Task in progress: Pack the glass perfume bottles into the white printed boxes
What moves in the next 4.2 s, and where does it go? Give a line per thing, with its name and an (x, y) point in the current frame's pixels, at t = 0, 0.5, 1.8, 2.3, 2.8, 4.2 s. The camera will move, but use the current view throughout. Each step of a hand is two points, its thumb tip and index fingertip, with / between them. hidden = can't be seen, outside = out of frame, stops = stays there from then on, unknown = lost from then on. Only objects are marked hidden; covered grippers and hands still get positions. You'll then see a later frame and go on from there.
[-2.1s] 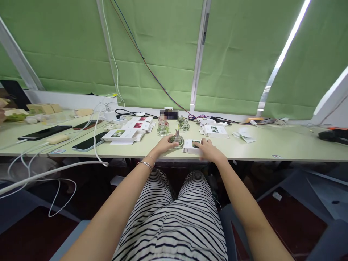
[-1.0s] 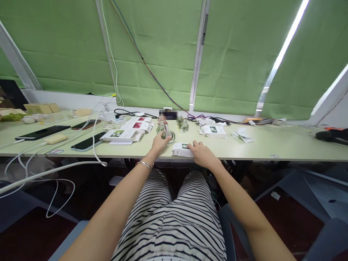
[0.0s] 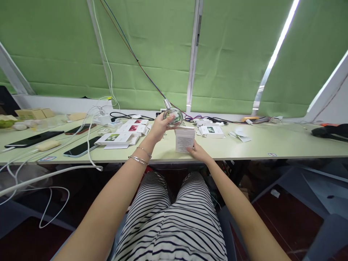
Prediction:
round glass perfume bottle: (173, 116) (187, 126) hidden hidden hidden hidden
left hand: (176, 114)/(176, 114) (190, 128)/(189, 123) (183, 140)/(186, 138) (183, 141)/(184, 134) (182, 142)/(175, 130) (184, 146)/(179, 133)
right hand: (187, 148)/(186, 141) (186, 149)/(185, 141) (185, 148)/(185, 141) (189, 142)/(190, 132) (190, 142)/(189, 134) (195, 136)/(188, 136)

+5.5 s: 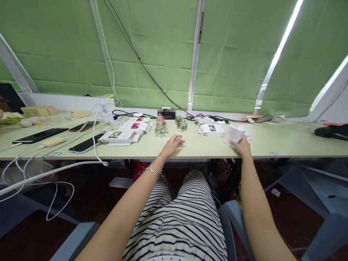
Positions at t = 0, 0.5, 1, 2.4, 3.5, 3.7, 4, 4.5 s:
white box with light green picture: (117, 135) (117, 135) (117, 135) (117, 135) (118, 147) (134, 152) (157, 149) (161, 145)
plain white cardboard insert: (119, 144) (119, 144) (119, 144) (119, 144) hidden hidden hidden (158, 152)
left hand: (181, 136)/(182, 138) (181, 138)/(183, 138) (182, 141)/(183, 140) (183, 142)/(184, 141) (146, 148)/(144, 150) (162, 155)/(154, 157) (165, 162)/(169, 153) (150, 152)/(148, 142)
right hand: (231, 141)/(238, 138) (231, 140)/(240, 138) (233, 139)/(246, 137) (203, 138)/(207, 136) (206, 136)/(206, 138) (204, 137)/(205, 138) (194, 146)/(194, 145) (181, 152)/(177, 143)

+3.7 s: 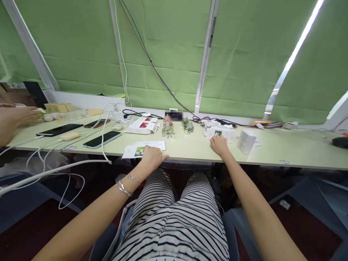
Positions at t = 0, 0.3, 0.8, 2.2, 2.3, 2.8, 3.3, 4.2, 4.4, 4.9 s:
white box with light green picture: (142, 150) (165, 148) (168, 145) (182, 146) (181, 147) (179, 150) stops
plain white cardboard insert: hidden hidden (165, 152) (152, 144) (151, 143) stops
left hand: (169, 155)/(161, 156) (171, 162)/(175, 154) (157, 151)/(155, 141) (149, 151)/(145, 151) (149, 151)/(145, 149) (167, 152)/(169, 147) stops
right hand: (211, 140)/(211, 141) (200, 148)/(200, 147) (187, 153)/(184, 144) (199, 151)/(198, 153) (197, 154)/(198, 155) (191, 153)/(189, 146) (194, 158)/(193, 142) (191, 158)/(192, 150) stops

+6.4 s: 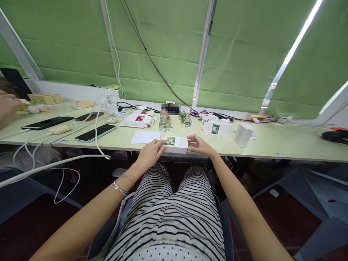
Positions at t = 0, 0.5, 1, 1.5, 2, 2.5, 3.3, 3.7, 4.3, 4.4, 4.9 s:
white box with light green picture: (176, 144) (176, 144) (173, 143) (206, 131) stops
plain white cardboard insert: (145, 137) (145, 137) (145, 137) (154, 137) (166, 141) (176, 145) (174, 146) (174, 145) (173, 143) (171, 140) (169, 139)
left hand: (165, 146)/(165, 142) (165, 146)/(165, 142) (164, 144)/(163, 136) (158, 147)/(156, 143) (167, 153)/(168, 147) (172, 159)/(176, 151) (164, 149)/(166, 145) (164, 149)/(167, 146) (168, 149)/(161, 134) (169, 148)/(159, 132) (167, 144)/(161, 130)
right hand: (188, 150)/(188, 140) (187, 149)/(187, 139) (181, 151)/(171, 144) (207, 137)/(210, 131) (205, 135)/(212, 126) (182, 146)/(183, 134) (176, 156)/(176, 140) (182, 151)/(181, 140) (182, 151)/(182, 140) (181, 149)/(181, 137) (177, 152)/(178, 141)

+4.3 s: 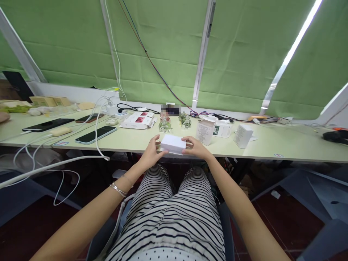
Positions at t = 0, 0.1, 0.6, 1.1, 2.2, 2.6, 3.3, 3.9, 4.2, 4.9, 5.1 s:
white box with light green picture: (205, 132) (205, 132) (205, 132) (205, 132) (205, 132) (197, 130) (174, 143) (177, 142) (173, 139) (205, 129) (203, 129)
plain white cardboard insert: (173, 144) (171, 141) (169, 140) (168, 143) (166, 141) (169, 143) (155, 132) (157, 134) (167, 133) hidden hidden
left hand: (168, 150)/(160, 135) (169, 149)/(159, 133) (167, 145)/(160, 131) (173, 154)/(169, 139) (173, 151)/(166, 137) (175, 156)/(172, 140) (167, 144)/(155, 133) (167, 144)/(155, 125) (168, 146)/(169, 132) (164, 152)/(164, 143) (163, 156)/(164, 145)
right hand: (182, 152)/(181, 141) (181, 150)/(181, 138) (176, 153)/(178, 142) (175, 160)/(175, 145) (189, 138)/(191, 130) (198, 139)/(201, 132) (180, 150)/(175, 143) (181, 149)/(177, 141) (178, 150)/(177, 141) (206, 137)/(209, 132) (203, 138)/(206, 133)

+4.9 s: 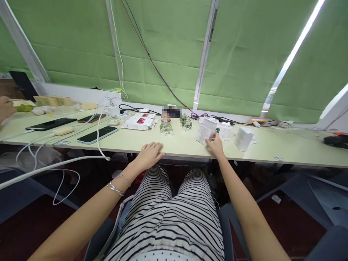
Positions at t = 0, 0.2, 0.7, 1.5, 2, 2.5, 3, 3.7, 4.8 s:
round glass perfume bottle: (166, 128) (166, 128) (166, 128) (168, 128) (174, 135) stops
left hand: (164, 154)/(164, 145) (164, 158)/(165, 146) (166, 158)/(166, 147) (167, 131)/(166, 125) (173, 137)/(172, 131) (170, 145)/(170, 132) (169, 139)/(166, 130) (180, 129)/(176, 122) (181, 137)/(181, 132)
right hand: (206, 139)/(210, 134) (204, 140)/(207, 136) (203, 141)/(207, 135) (202, 143)/(206, 137) (201, 140)/(211, 130) (204, 136)/(212, 130) (205, 136)/(211, 131) (204, 137)/(209, 132) (179, 134)/(177, 127)

